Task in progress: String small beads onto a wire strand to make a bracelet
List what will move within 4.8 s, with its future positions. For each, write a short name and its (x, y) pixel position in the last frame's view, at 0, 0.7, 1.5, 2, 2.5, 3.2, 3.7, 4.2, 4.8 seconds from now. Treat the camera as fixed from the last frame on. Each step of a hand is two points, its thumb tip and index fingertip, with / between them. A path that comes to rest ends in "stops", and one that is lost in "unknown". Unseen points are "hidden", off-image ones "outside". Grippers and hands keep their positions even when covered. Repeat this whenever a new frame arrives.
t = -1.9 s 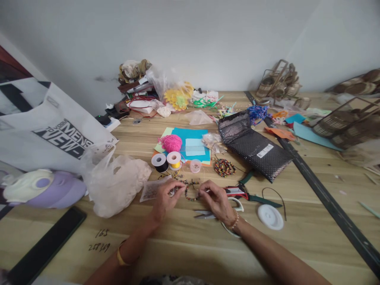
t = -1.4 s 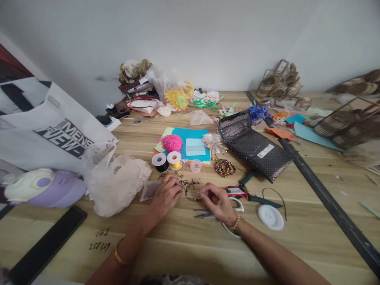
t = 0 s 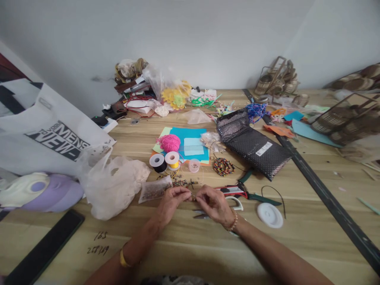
left hand: (191, 194)/(191, 196) (192, 195)/(192, 197) (193, 198)/(193, 198) (194, 198)/(192, 201) (191, 192)/(189, 198) (194, 199)/(196, 199) (190, 200)/(192, 201) (185, 193)/(187, 196) (190, 204)/(198, 206)
right hand: (197, 197)/(198, 202) (196, 197)/(196, 203) (194, 200)/(194, 198) (193, 202)/(193, 200) (199, 194)/(195, 194) (201, 188)/(201, 192) (206, 193)/(206, 195) (204, 197)/(206, 200) (203, 190)/(201, 193)

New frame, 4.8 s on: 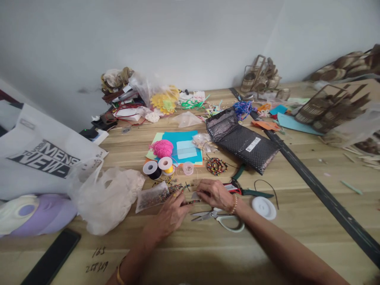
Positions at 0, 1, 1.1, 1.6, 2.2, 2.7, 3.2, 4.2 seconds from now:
right hand: (198, 192)/(197, 195) (198, 193)/(197, 195) (198, 193)/(197, 195) (198, 192)/(197, 195) (197, 193)/(197, 195) (197, 193)/(197, 196) (195, 199)/(193, 203) (192, 206)/(192, 209)

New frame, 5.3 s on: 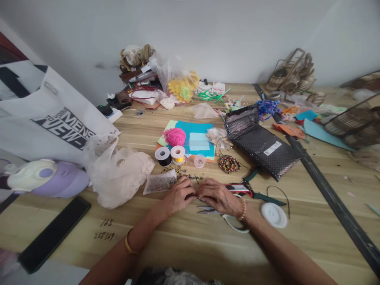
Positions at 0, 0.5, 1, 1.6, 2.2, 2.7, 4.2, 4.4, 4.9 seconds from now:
left hand: (196, 195)/(196, 198) (192, 195)/(196, 197) (193, 195)/(195, 198) (192, 193)/(196, 195) (192, 192)/(194, 194) (192, 193)/(194, 194) (188, 188)/(190, 191) (184, 188)/(187, 190) (184, 189)/(188, 191)
right hand: (200, 200)/(198, 201) (201, 198)/(199, 201) (203, 193)/(202, 196) stops

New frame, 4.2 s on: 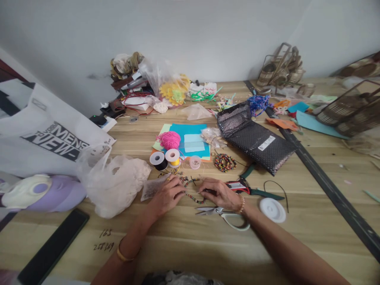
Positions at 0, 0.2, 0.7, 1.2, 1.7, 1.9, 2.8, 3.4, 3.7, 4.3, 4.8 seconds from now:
left hand: (184, 191)/(186, 194) (181, 191)/(184, 193) (181, 192)/(185, 193) (181, 192)/(185, 193) (182, 190)/(187, 188) (182, 190)/(189, 187) (183, 190)/(189, 186) (184, 189)/(188, 185) (184, 189)/(189, 187) (184, 190)/(189, 187) (185, 188)/(192, 183)

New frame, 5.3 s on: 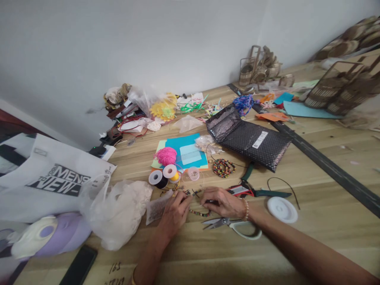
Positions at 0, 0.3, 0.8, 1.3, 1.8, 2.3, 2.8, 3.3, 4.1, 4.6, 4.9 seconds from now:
left hand: (188, 204)/(195, 198) (189, 203)/(195, 197) (190, 203)/(198, 196) (192, 204)/(198, 195) (191, 204)/(197, 195) (179, 196)/(184, 191) (180, 197)/(184, 194) (185, 196)/(188, 197) (187, 195)/(189, 197) (192, 197)/(192, 199) (193, 199)/(192, 199)
right hand: (203, 204)/(203, 209) (203, 205)/(202, 210) (203, 205)/(202, 210) (202, 205)/(202, 210) (203, 205)/(202, 210) (203, 200)/(201, 203) (200, 202)/(201, 201) (200, 202)/(201, 202) (202, 194)/(204, 194) (199, 203)/(202, 205) (199, 203)/(202, 206)

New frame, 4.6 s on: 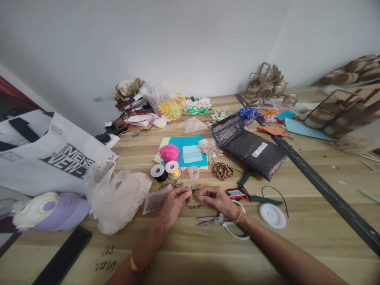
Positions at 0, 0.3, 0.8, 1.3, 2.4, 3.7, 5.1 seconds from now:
left hand: (192, 192)/(191, 194) (193, 194)/(191, 195) (194, 195)/(193, 195) (194, 196)/(193, 196) (196, 198)/(196, 201) (180, 192)/(183, 194) (194, 196)/(193, 198)

